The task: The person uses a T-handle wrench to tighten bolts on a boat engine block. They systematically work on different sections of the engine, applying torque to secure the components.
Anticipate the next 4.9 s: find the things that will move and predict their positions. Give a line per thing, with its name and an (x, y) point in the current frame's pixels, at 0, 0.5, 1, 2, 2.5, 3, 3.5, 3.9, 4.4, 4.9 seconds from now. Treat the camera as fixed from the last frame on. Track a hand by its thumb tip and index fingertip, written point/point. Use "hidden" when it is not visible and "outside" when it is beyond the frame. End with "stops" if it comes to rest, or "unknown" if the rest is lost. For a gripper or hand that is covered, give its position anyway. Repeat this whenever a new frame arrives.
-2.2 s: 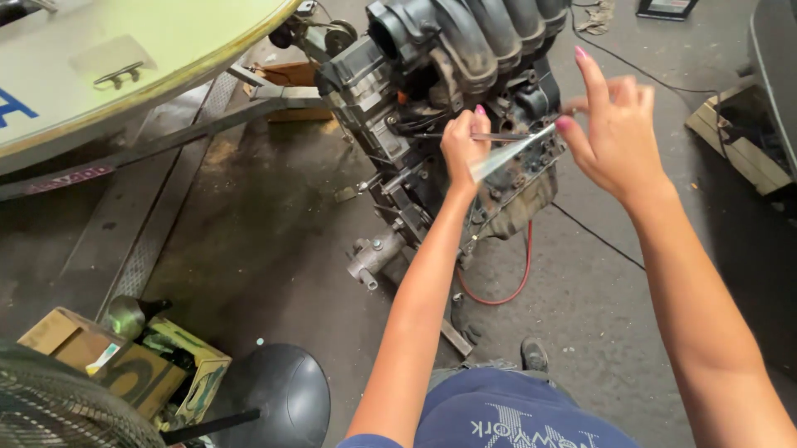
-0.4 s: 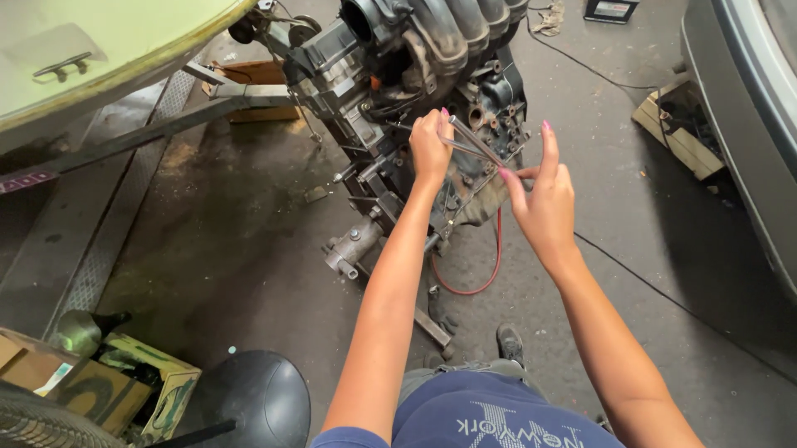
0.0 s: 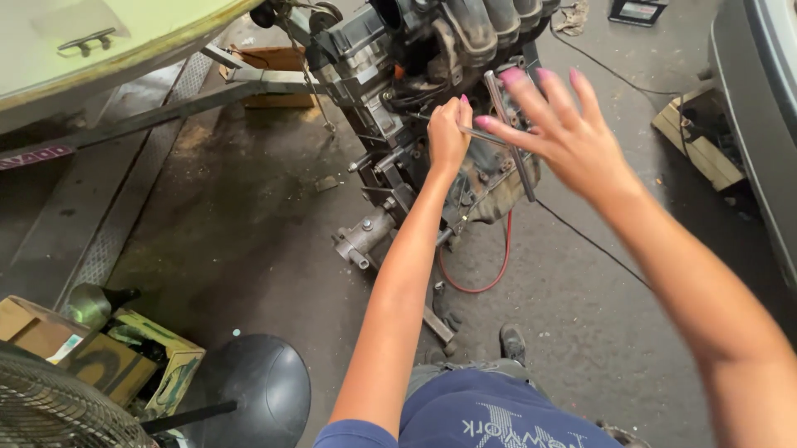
metal T-handle wrench: (506, 142) (522, 142) (513, 122) (548, 131) (540, 125) (530, 107) (522, 115) (515, 109) (506, 100) (543, 105)
left hand: (465, 101)/(455, 125) (480, 104)/(467, 126) (481, 130)/(468, 102) (533, 156)/(528, 152) (461, 149)/(474, 131) (436, 99)/(461, 89) (427, 109)/(459, 100) (467, 43)/(479, 56) (478, 7)/(483, 29) (492, 57)/(523, 65)
right hand: (565, 121)/(481, 116) (534, 148)/(546, 115) (528, 102)/(536, 101) (547, 142)/(562, 96) (525, 136)/(553, 106) (518, 115)/(554, 101) (507, 124)/(550, 111) (503, 119)/(541, 119) (500, 114)/(537, 121) (535, 114)/(570, 121)

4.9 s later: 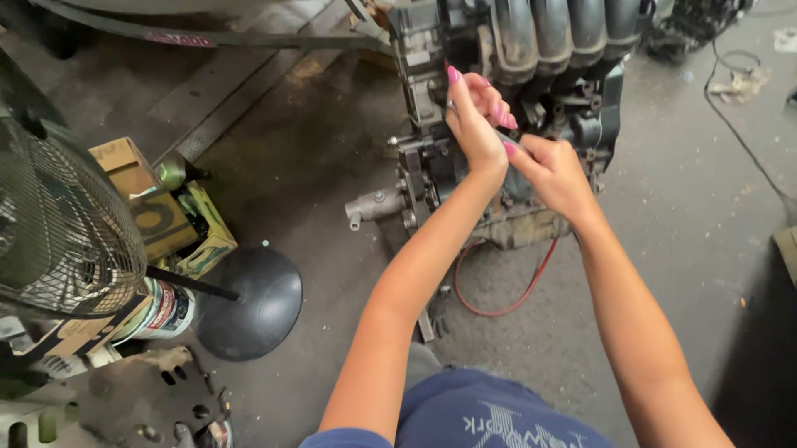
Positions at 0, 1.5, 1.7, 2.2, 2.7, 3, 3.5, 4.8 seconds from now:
metal T-handle wrench: (504, 139) (497, 148) (494, 146) (490, 143) (479, 152) (486, 233) (472, 274) (456, 127)
left hand: (451, 74)/(486, 93) (470, 74)/(461, 116) (476, 69)/(461, 110) (486, 69)/(466, 100) (458, 162)/(459, 138) (452, 292)/(439, 251) (422, 252)/(428, 249) (453, 88)/(452, 97)
right hand: (507, 148)/(539, 168) (499, 155)/(527, 183) (498, 155)/(522, 184) (494, 155)/(513, 186) (499, 165)/(493, 154) (497, 255)/(504, 254) (457, 283)/(454, 256) (457, 126)/(441, 111)

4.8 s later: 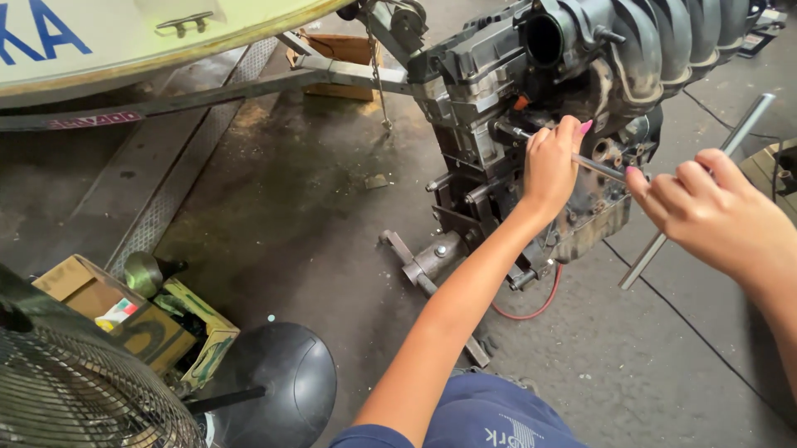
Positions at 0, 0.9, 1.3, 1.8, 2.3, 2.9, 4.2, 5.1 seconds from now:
metal T-handle wrench: (625, 178) (649, 147) (668, 166) (648, 147) (654, 144) (656, 155) (646, 156) (643, 167)
left hand: (585, 130)/(576, 138) (589, 116)/(575, 127) (591, 113)/(578, 127) (586, 107)/(572, 127) (567, 105)/(556, 125) (567, 111)/(553, 130) (556, 106)/(550, 127) (555, 113)/(541, 136)
right hand: (664, 185)/(631, 169) (652, 144)/(645, 122) (720, 171)/(765, 120) (642, 200)/(682, 108) (664, 244)/(697, 190) (753, 131)/outside (611, 242)/(635, 190) (613, 266)/(625, 202)

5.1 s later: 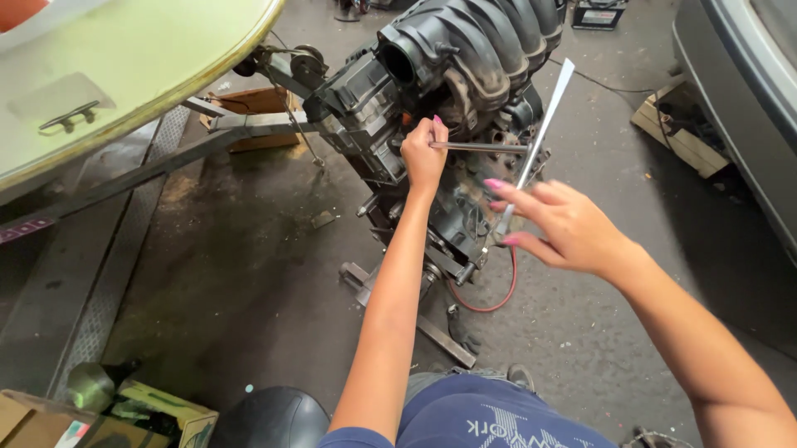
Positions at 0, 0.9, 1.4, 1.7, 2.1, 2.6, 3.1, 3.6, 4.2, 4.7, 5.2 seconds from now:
metal T-handle wrench: (513, 149) (507, 157) (512, 152) (505, 151) (512, 146) (499, 141) (515, 124) (506, 160) (505, 159) (499, 153) (492, 160)
left hand: (437, 120)/(432, 143) (433, 124)/(433, 141) (438, 124)/(428, 146) (433, 123)/(425, 144) (434, 122)/(424, 144) (427, 120)/(422, 141) (432, 119)/(426, 139) (428, 123)/(423, 145) (429, 121)/(423, 143) (475, 161)/(462, 119) (554, 90)/(551, 102)
right hand: (507, 242)/(495, 185) (480, 225)/(478, 167) (575, 112)/(586, 54) (514, 249)/(514, 190) (524, 82)/(535, 19) (500, 254)/(482, 181) (521, 101)/(541, 14) (509, 207)/(524, 137) (525, 122)/(526, 105) (522, 177)/(550, 184) (512, 197)/(505, 211)

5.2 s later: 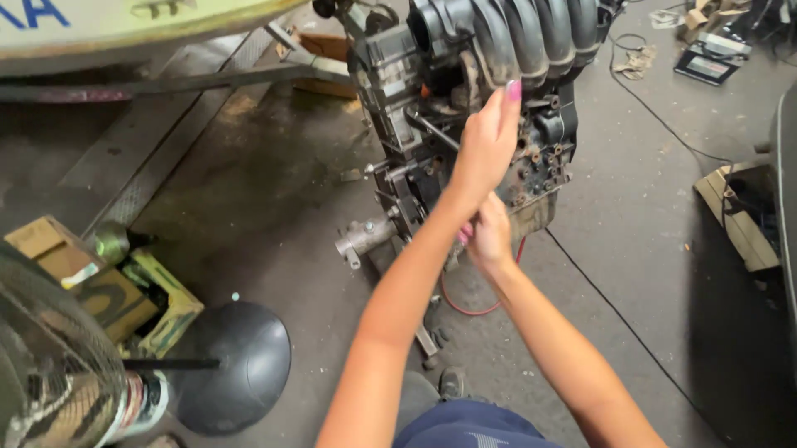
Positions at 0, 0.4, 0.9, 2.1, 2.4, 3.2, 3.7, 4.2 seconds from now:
metal T-handle wrench: (458, 147) (440, 140) (456, 148) (502, 137) (496, 145) (489, 133) (492, 140) (494, 142)
left hand: (516, 94)/(522, 108) (526, 113)/(508, 120) (523, 156)/(521, 155) (500, 170)/(519, 150) (494, 150)/(525, 175) (501, 130)/(487, 174) (502, 138)/(493, 187) (497, 168)/(504, 198)
right hand: (475, 191)/(464, 202) (444, 287)/(428, 260) (539, 128)/(514, 130) (444, 127)/(456, 113) (434, 134)/(456, 116) (477, 81)/(498, 90) (504, 153)/(516, 107) (505, 156)/(521, 105)

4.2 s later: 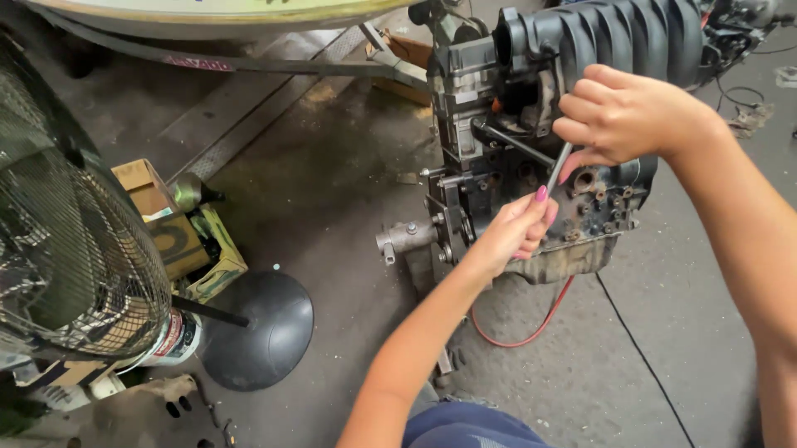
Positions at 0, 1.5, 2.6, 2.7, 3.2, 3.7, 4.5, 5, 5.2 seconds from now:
metal T-handle wrench: (548, 162) (544, 162) (542, 163) (540, 161) (540, 158) (544, 157) (534, 166) (663, 255) (629, 325)
left hand: (545, 188)/(546, 221) (466, 184)/(498, 182) (419, 195)/(456, 192) (418, 192)/(453, 189) (413, 170)/(448, 171) (420, 147)/(457, 153) (439, 150)/(480, 157) (396, 175)/(414, 183) (405, 191)/(418, 201)
right hand: (557, 178)/(585, 129) (540, 178)/(593, 136) (515, 189)/(576, 157) (514, 188)/(575, 157) (509, 181)/(575, 158) (514, 175)/(579, 160) (534, 161)/(532, 151) (671, 220)/(672, 217) (640, 307)/(632, 298)

